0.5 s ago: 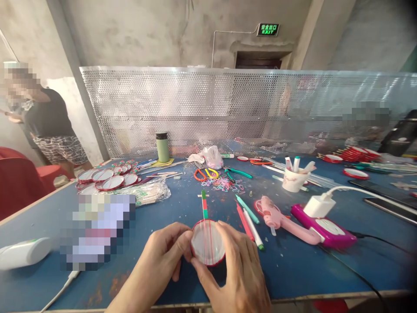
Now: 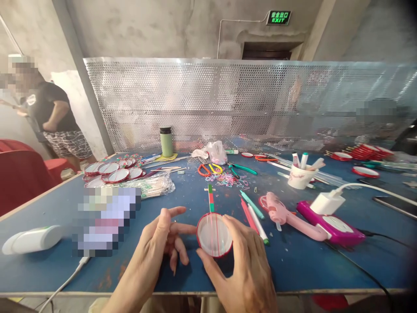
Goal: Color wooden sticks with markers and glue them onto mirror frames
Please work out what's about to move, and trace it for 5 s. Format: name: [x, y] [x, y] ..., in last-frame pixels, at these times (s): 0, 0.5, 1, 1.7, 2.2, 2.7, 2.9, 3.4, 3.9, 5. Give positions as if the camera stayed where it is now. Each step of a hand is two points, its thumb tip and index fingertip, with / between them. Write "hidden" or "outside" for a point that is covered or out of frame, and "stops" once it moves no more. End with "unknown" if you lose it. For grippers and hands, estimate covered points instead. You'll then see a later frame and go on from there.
red round mirror frame with colored stick and strings: [214, 234] [214, 234] [211, 235] [208, 238] stops
left hand: [172, 206]/[185, 209] [160, 206]/[182, 207] [156, 220]/[188, 216] [162, 219]/[191, 217] [160, 222]/[196, 214] [165, 234]/[223, 231] [168, 235]/[223, 232] [174, 238]/[228, 238] [172, 243]/[229, 249] [175, 248]/[239, 251]
right hand: [206, 243]/[222, 219] [206, 243]/[222, 219] [200, 243]/[216, 219] [194, 251]/[210, 230] [211, 245]/[213, 230] [211, 265]/[200, 262] [222, 259]/[212, 261] [235, 273]/[222, 269] [230, 278]/[218, 279] [263, 298]/[252, 297]

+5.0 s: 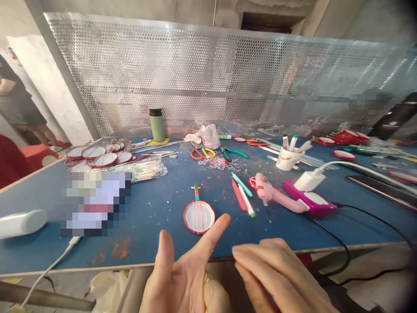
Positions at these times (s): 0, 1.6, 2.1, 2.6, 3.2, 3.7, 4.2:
left hand: [167, 223]/[230, 223] [165, 223]/[212, 217] unknown

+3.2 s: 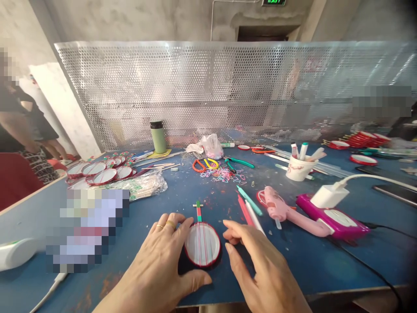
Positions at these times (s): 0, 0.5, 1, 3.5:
red round mirror frame with colored stick and strings: [202, 243] [203, 243] [204, 242] [202, 282]
left hand: [205, 273]/[194, 224] [204, 267]/[198, 226] [201, 265]/[197, 221] [198, 302]/[194, 246]
right hand: [234, 243]/[225, 224] [216, 254]/[218, 220] [220, 251]/[221, 218] [253, 235]/[255, 242]

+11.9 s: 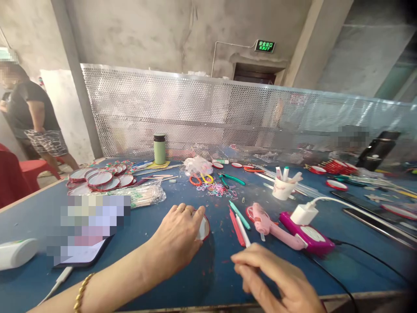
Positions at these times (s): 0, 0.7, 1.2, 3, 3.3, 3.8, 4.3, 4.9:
small red rubber band: hidden hidden hidden hidden [208, 194] [193, 211] [192, 213] hidden
left hand: [197, 240]/[205, 214] [200, 238]/[201, 223] [199, 241]/[199, 222] [187, 207]/[188, 209] [190, 209]/[193, 210] [196, 210]/[189, 218] [183, 210]/[181, 216] [201, 242]/[193, 218]

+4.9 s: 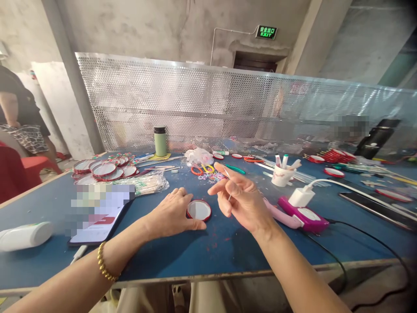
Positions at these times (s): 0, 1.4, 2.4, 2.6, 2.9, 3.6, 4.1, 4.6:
red round mirror frame: [199, 210] [206, 202] [198, 189] [196, 186] [202, 188] [194, 181] [198, 188] [201, 195]
left hand: [205, 223]/[197, 203] [203, 217]/[206, 186] [200, 202]/[194, 181] [201, 200]/[192, 180] [199, 191]/[199, 182] [190, 182]/[186, 191] [194, 188]/[190, 196] [196, 191]/[188, 200]
right hand: [227, 182]/[213, 167] [194, 210]/[195, 191] [196, 195]/[197, 185] [201, 190]/[196, 192] [200, 191]/[199, 194] [200, 210]/[191, 189] [199, 207]/[190, 186] [205, 199]/[198, 186]

